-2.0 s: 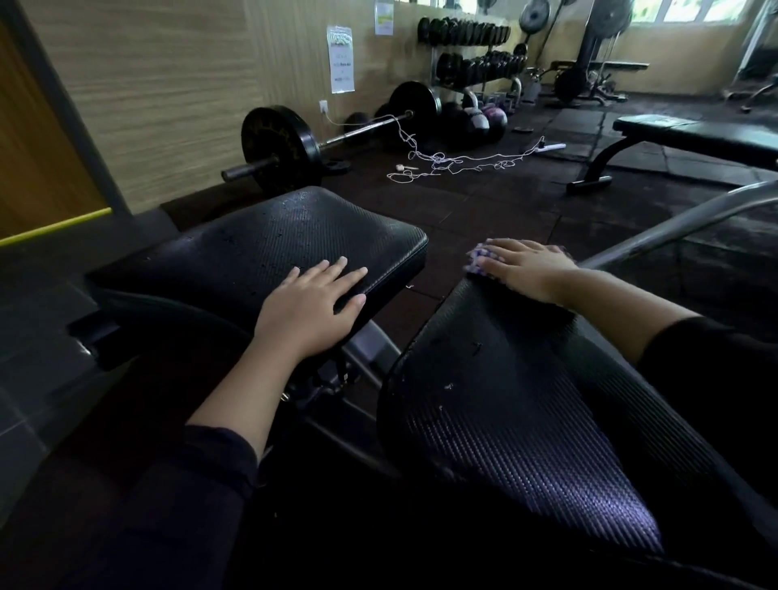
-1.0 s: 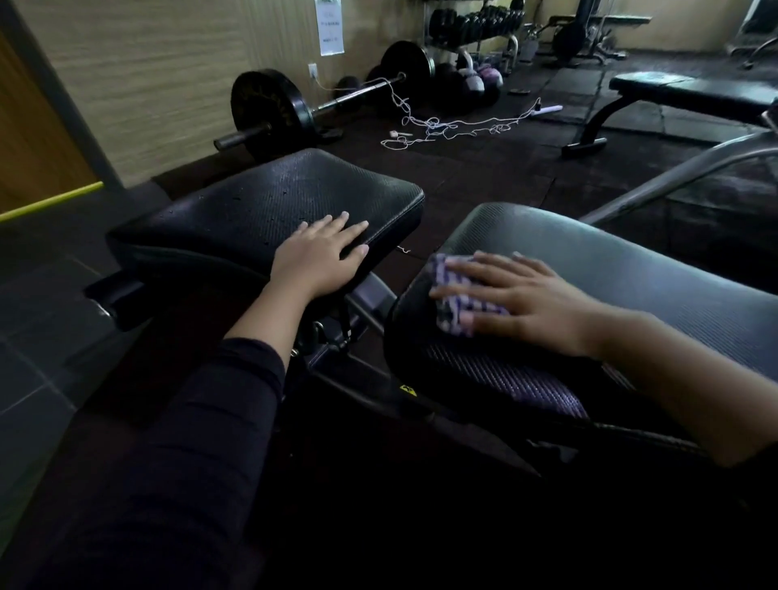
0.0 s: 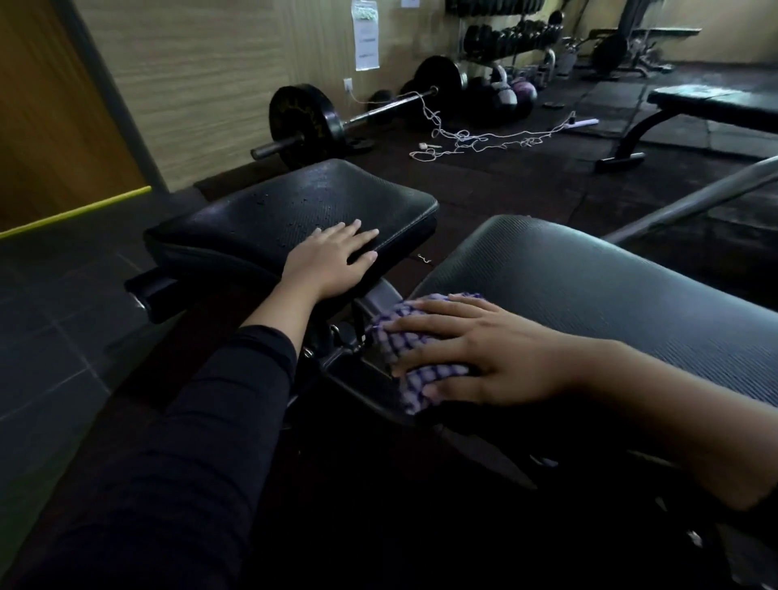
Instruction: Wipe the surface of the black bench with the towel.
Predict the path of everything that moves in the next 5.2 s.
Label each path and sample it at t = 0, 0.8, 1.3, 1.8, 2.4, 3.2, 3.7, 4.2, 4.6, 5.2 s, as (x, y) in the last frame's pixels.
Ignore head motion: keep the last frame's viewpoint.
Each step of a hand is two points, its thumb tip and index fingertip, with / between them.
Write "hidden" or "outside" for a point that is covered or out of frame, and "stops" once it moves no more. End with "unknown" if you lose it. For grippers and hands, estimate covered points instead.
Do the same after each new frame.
purple checkered towel: (425, 350) (401, 244) (292, 213) (310, 224) (287, 228) (290, 246) (276, 251) (340, 212) (335, 197) (363, 193)
left hand: (373, 250)/(376, 226) (365, 238)/(370, 223) (276, 220)/(289, 205) (273, 219)/(287, 203) (266, 217)/(284, 201) (259, 212)/(271, 198) (260, 212)/(272, 198) (308, 202)/(316, 188) (310, 195)/(323, 179) (311, 195)/(324, 178)
right hand: (427, 386)/(390, 361) (401, 247)/(394, 235) (282, 217)/(290, 201) (276, 235)/(292, 206) (255, 246)/(265, 220) (290, 265)/(273, 247) (273, 271)/(254, 250) (318, 226)/(317, 202) (314, 205)/(317, 189) (336, 199)/(341, 180)

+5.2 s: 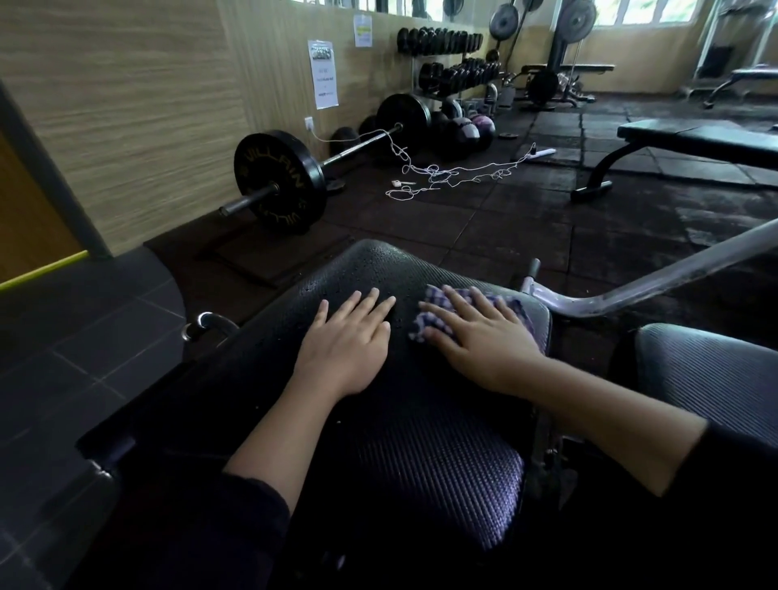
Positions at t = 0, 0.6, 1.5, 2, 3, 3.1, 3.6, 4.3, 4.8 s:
purple checkered towel: (462, 313) (451, 301) (389, 306) (384, 259) (358, 272) (359, 257) (367, 289) (309, 349) (332, 331)
left hand: (382, 318)/(390, 287) (383, 317)/(389, 288) (338, 308)/(328, 277) (319, 306)/(318, 278) (317, 302)/(316, 273) (316, 302)/(316, 274) (319, 304)/(319, 277) (240, 349)/(261, 322) (236, 347)/(257, 322)
right hand: (427, 326)/(419, 292) (419, 312)/(416, 280) (383, 339)/(358, 305) (374, 271)/(375, 250) (336, 286)/(332, 261) (346, 271)/(349, 248) (338, 309)/(333, 279) (282, 390)/(268, 343) (313, 362)/(299, 322)

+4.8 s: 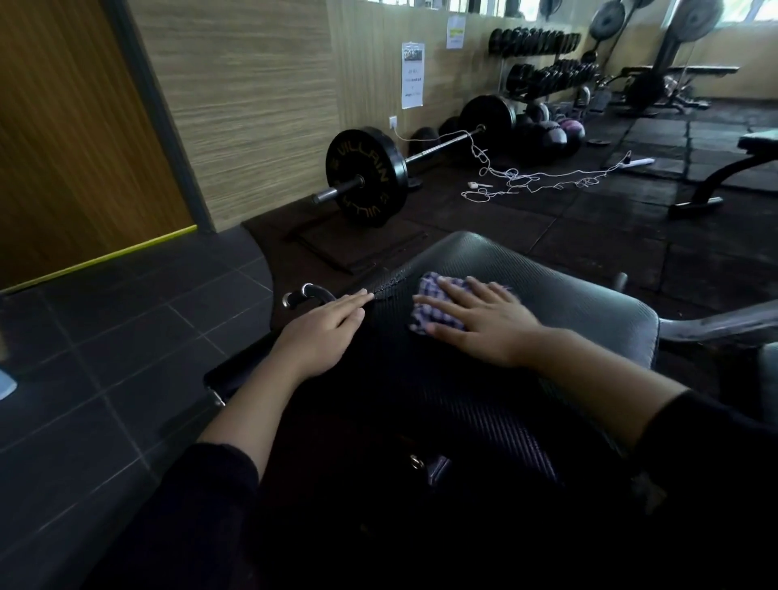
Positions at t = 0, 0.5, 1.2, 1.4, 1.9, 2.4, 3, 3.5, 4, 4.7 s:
purple checkered towel: (445, 304) (451, 318) (384, 350) (421, 361) (426, 260) (444, 231) (445, 232) (438, 243) (452, 249) (406, 268)
left hand: (362, 307)/(377, 289) (357, 305)/(374, 291) (352, 303)/(368, 293) (364, 304)/(371, 291) (403, 272)/(397, 258) (401, 271)/(394, 256) (402, 270)/(395, 256) (402, 270)/(395, 256) (404, 270)/(396, 257) (332, 327)/(320, 305)
right hand: (427, 329)/(414, 294) (440, 342)/(423, 310) (378, 387)/(344, 346) (435, 398)/(393, 365) (410, 272)/(407, 251) (431, 233)/(441, 229) (438, 232)/(440, 232) (408, 244)/(411, 236) (420, 255)/(424, 238) (373, 279)/(375, 264)

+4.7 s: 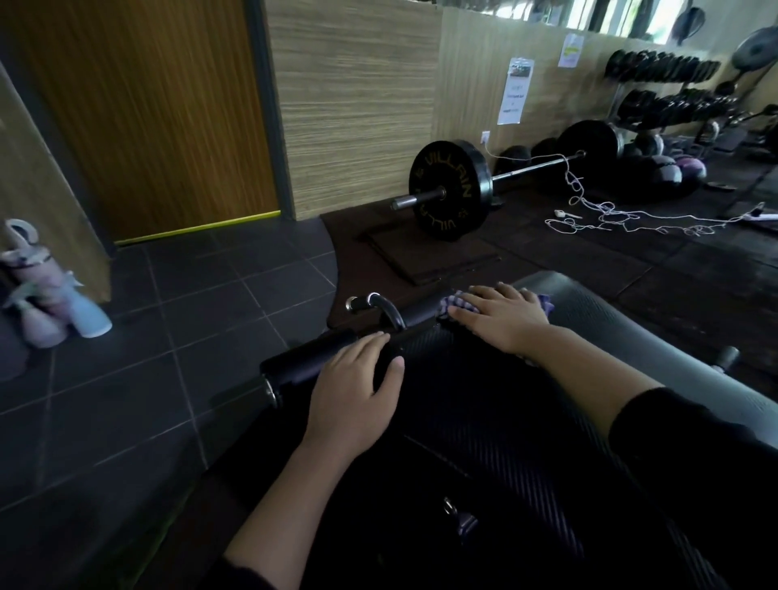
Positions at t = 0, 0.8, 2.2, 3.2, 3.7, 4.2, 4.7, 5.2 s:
purple checkered towel: (486, 304) (457, 337) (447, 353) (413, 367) (412, 357) (434, 356) (469, 370) (491, 360)
left hand: (400, 356)/(391, 328) (395, 357)/(386, 331) (439, 337)/(435, 317) (444, 363)/(443, 326) (450, 350)/(448, 316) (480, 353)/(466, 318) (443, 345)/(424, 308) (458, 351)/(443, 327)
right hand: (449, 310)/(452, 291) (444, 354)/(433, 317) (506, 342)/(493, 310) (507, 341)/(494, 311) (508, 340)/(494, 310) (514, 332)/(505, 307) (470, 368)/(460, 335) (482, 357)/(487, 331)

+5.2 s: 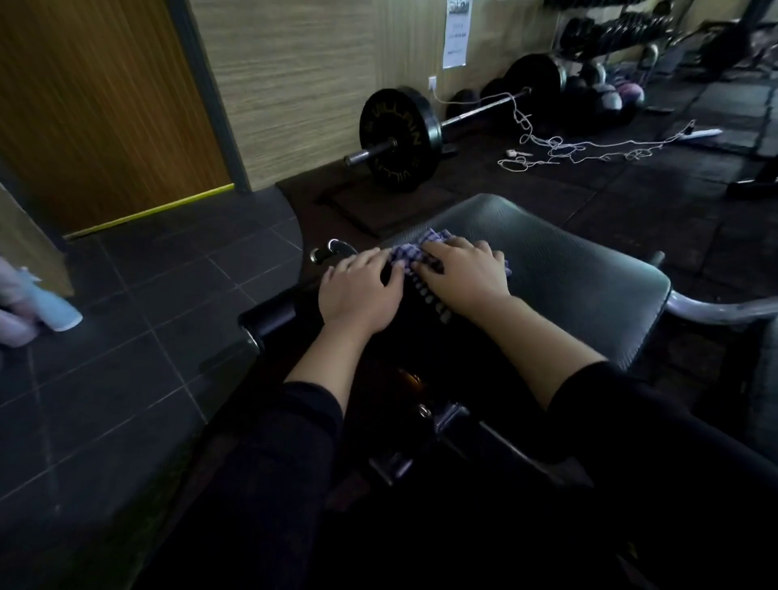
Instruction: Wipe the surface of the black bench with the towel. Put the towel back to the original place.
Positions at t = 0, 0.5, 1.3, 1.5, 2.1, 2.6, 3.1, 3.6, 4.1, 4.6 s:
purple checkered towel: (428, 265) (445, 258) hidden hidden hidden outside outside outside outside outside
left hand: (399, 260)/(387, 246) (412, 233)/(400, 219) unknown
right hand: (419, 261)/(424, 243) (451, 227)/(446, 214) unknown

